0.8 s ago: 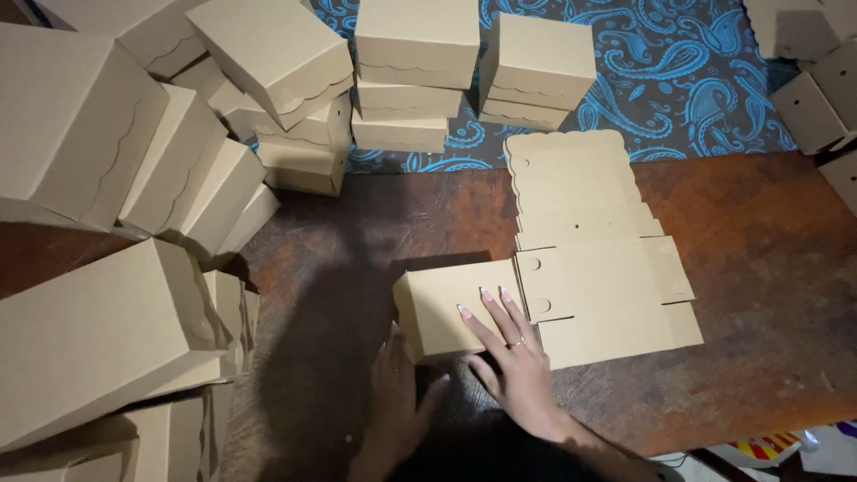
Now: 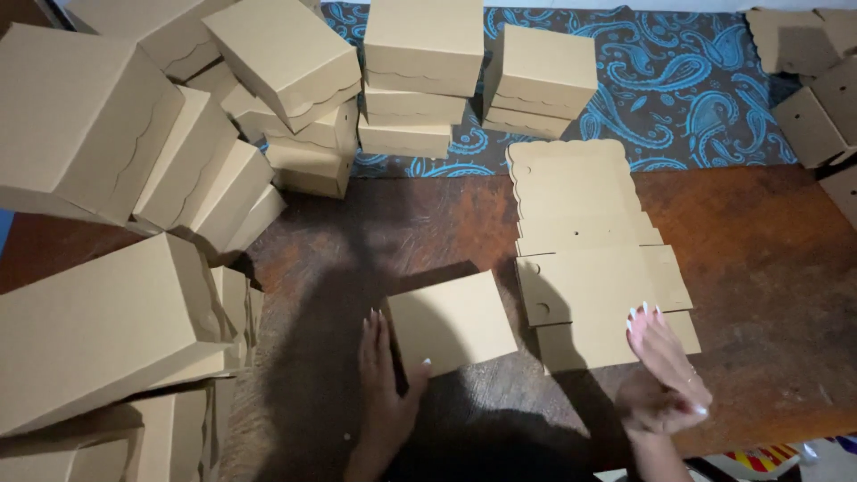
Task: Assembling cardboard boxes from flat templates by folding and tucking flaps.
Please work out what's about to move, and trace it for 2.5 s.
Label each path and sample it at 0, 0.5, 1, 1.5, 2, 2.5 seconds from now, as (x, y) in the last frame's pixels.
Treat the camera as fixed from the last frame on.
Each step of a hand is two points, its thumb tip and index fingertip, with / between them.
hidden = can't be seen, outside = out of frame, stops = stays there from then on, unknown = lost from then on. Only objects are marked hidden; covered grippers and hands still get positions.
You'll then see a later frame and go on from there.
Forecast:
folded brown cardboard box: (450, 325) (467, 341) (489, 342) (606, 154) (572, 49) (569, 44)
left hand: (423, 365)/(381, 319) (429, 376)/(400, 332) (435, 398)/(399, 328) (451, 327)/(451, 266) (439, 262)/(404, 211) (439, 262)/(411, 214)
right hand: (630, 341)/(622, 333) (578, 329)/(580, 277) (534, 359)/(541, 294) (638, 180)/(661, 152) (609, 39)/(625, 49) (656, 53)/(636, 94)

